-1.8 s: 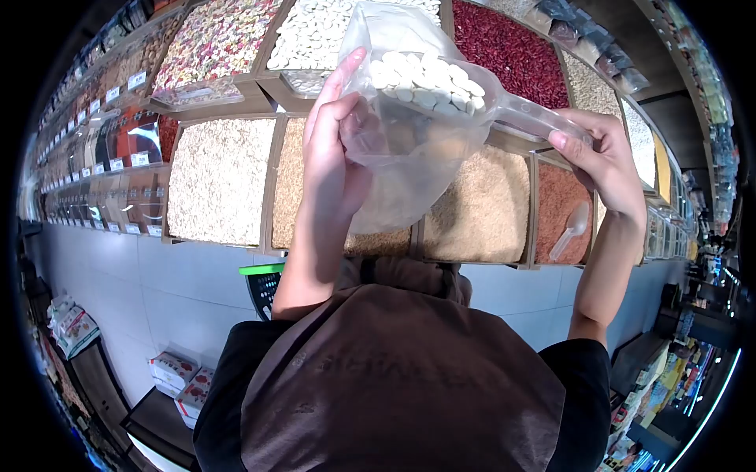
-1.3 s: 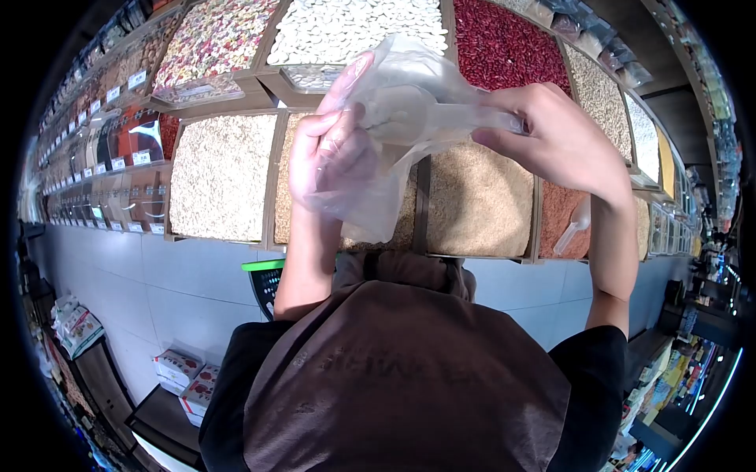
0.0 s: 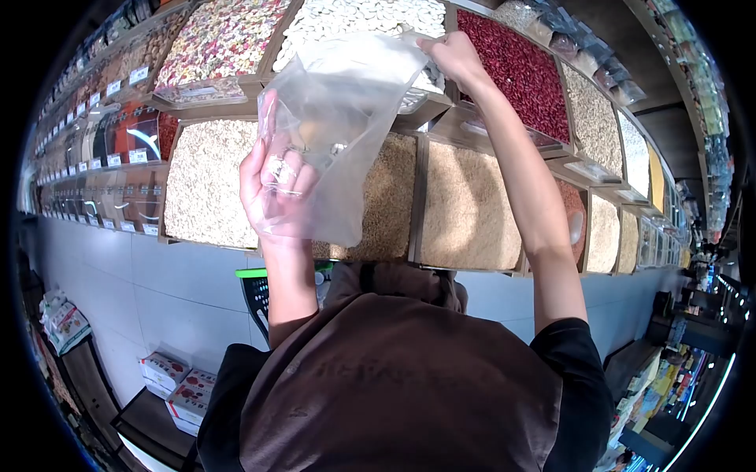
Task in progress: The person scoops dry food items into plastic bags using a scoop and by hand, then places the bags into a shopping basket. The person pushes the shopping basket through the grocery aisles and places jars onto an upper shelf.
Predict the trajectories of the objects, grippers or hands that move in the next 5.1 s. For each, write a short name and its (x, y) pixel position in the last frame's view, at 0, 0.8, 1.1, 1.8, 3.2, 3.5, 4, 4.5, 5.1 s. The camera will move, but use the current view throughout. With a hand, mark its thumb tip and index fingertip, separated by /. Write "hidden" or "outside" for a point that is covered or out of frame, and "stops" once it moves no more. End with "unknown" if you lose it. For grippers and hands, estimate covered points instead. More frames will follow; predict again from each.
clear plastic bag for white beans: (337, 136) (350, 132) (354, 135) (362, 155) (352, 143) (360, 141) (361, 141) (361, 163) (340, 172)
clear plastic scoop: (402, 45) (449, 30) (471, 61) (417, 125) (415, 43) (433, 34) (459, 51) (425, 146) (425, 101)
left hand: (255, 143)/(274, 96) (268, 138)/(290, 96) (278, 132)/(295, 125) (287, 133)/(309, 97) (332, 147)/(298, 97) (339, 148)/(301, 96) (340, 144)/(300, 98) (327, 156)/(289, 107) (313, 162)/(280, 120)
right hand: (420, 42)/(432, 62) (510, 75)/(496, 76) (574, 114)/(550, 103) (499, 140)/(513, 138) (450, 62)/(452, 78) (480, 66)/(472, 75) (563, 100)/(540, 88) (528, 167)/(522, 142) (529, 125)/(525, 113)

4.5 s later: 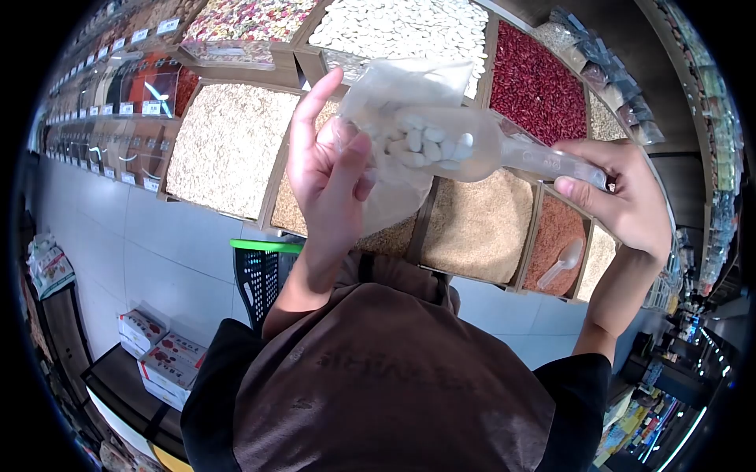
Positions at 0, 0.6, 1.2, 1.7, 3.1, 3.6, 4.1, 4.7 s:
clear plastic bag for white beans: (396, 147) (372, 153) (380, 143) (370, 143) (384, 172) (376, 184) (371, 176) (372, 155)
clear plastic scoop: (461, 144) (470, 100) (453, 46) (447, 39) (496, 92) (415, 159) (384, 153) (469, 137)
left hand: (364, 133)/(331, 76) (347, 136)/(318, 88) (352, 138)/(351, 120) (338, 142)/(340, 115) (348, 130)/(366, 128) (332, 130)/(359, 128) (329, 113)/(375, 101) (316, 58)/(379, 40)
right hand: (558, 184)/(554, 160) (568, 145)/(562, 133) (481, 44)/(494, 68) (480, 66)/(476, 81) (561, 150)/(543, 138) (499, 192)/(487, 181) (419, 171)/(436, 170) (558, 184)/(550, 169)

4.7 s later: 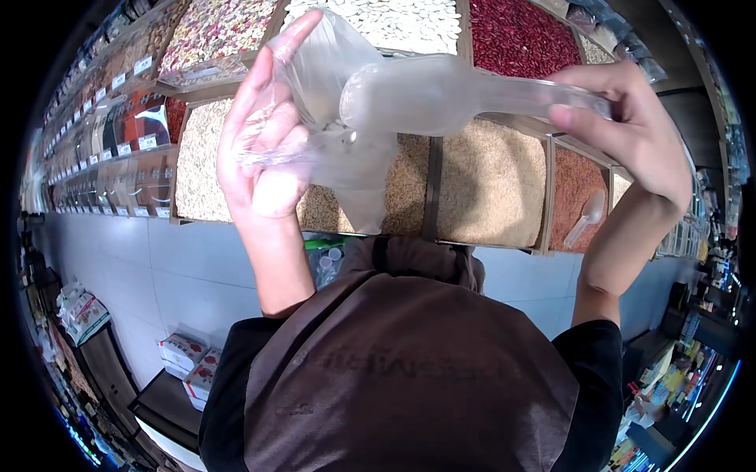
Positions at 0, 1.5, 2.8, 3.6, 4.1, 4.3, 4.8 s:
clear plastic bag for white beans: (337, 136) (276, 384) (341, 369) (312, 299) (321, 299) (321, 296) (335, 295)
right hand: (547, 124)/(538, 111) (320, 333)/(278, 306) (353, 372)/(358, 370) (323, 291)/(319, 286) (327, 294)/(325, 293) (338, 302)/(336, 301) (316, 272)/(316, 271)

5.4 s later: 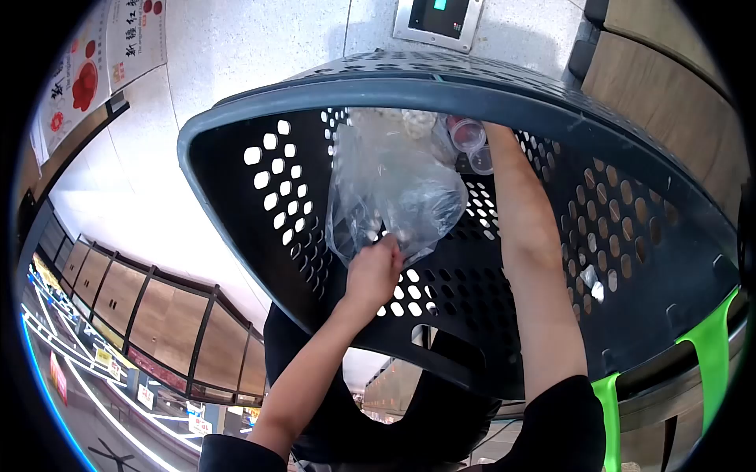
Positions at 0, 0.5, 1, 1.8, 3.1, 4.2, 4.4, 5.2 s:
clear plastic bag for white beans: (399, 183) (391, 181) (378, 175) (373, 176) (372, 175) (384, 176) (380, 175) (376, 179)
left hand: (400, 257)/(391, 256) (407, 271)/(406, 263) (417, 269)/(414, 259) (418, 264)/(420, 248) (427, 252)/(418, 245) (397, 257)/(395, 272) (395, 263)/(390, 277) (422, 244)/(415, 261)

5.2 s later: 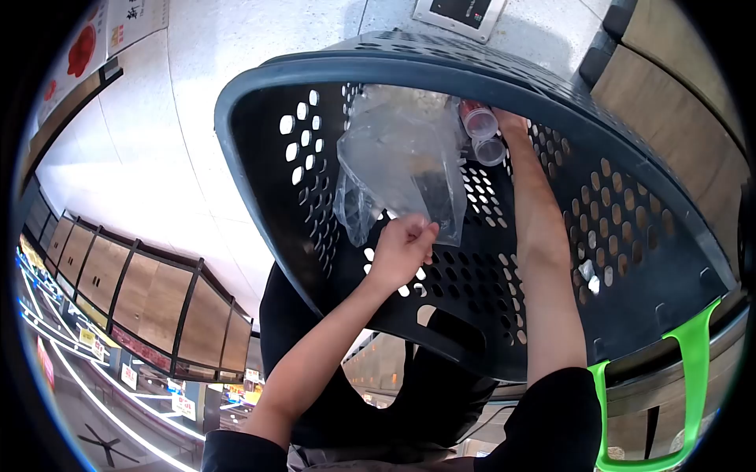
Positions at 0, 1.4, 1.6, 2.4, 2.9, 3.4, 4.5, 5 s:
clear plastic bag for white beans: (404, 159) (398, 157) (391, 162) (415, 199) (506, 454) (435, 194) (443, 200) (434, 220)
left hand: (436, 226)/(426, 242) (434, 213)/(428, 230) (433, 212)/(427, 228) (417, 265)/(413, 277) (517, 404)/(508, 404) (404, 218)/(376, 194) (357, 218)/(344, 213) (541, 391)/(540, 379)
right hand: (489, 98)/(501, 97) (447, 45)/(453, 45) (449, 48)/(451, 50) (420, 233)/(437, 219) (573, 433)/(580, 423) (449, 228)/(466, 217) (505, 224)/(495, 218) unknown

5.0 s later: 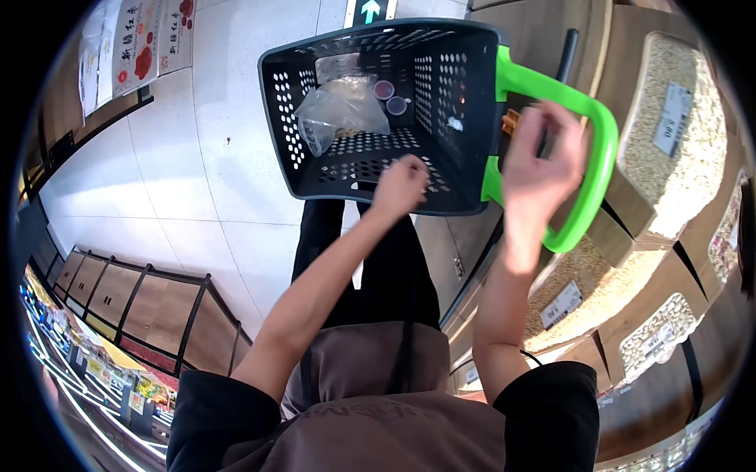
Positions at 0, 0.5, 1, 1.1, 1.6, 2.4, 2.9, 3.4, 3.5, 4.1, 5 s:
clear plastic bag for white beans: (344, 111) (344, 111) (296, 156) (290, 172) (294, 214) (359, 243) (357, 280) (347, 307) (345, 311) (340, 322) (344, 336)
black shopping basket with green handle: (387, 116) (389, 114) (340, 141) (327, 152) (317, 186) (352, 213) (340, 261) (340, 293) (340, 299) (337, 314) (336, 330)
left hand: (425, 173)/(425, 172) (551, 255)/(543, 213) (486, 249)/(471, 204) (455, 251)/(439, 206) (386, 266)/(369, 235) (381, 305)/(389, 291) (337, 362)/(339, 352) (339, 382)/(338, 376) (337, 383)/(338, 378) (333, 391)/(338, 382) (413, 368)/(429, 353)
right hand: (531, 113)/(544, 103) (586, 100)/(593, 114) (372, 50)/(423, 53) (291, 84)/(342, 78) (230, 206)/(245, 186) (284, 300)/(239, 255) (283, 342)/(269, 341) (310, 374)/(307, 367) (309, 381)/(305, 373) (309, 389)/(307, 382) (320, 390)/(316, 386)

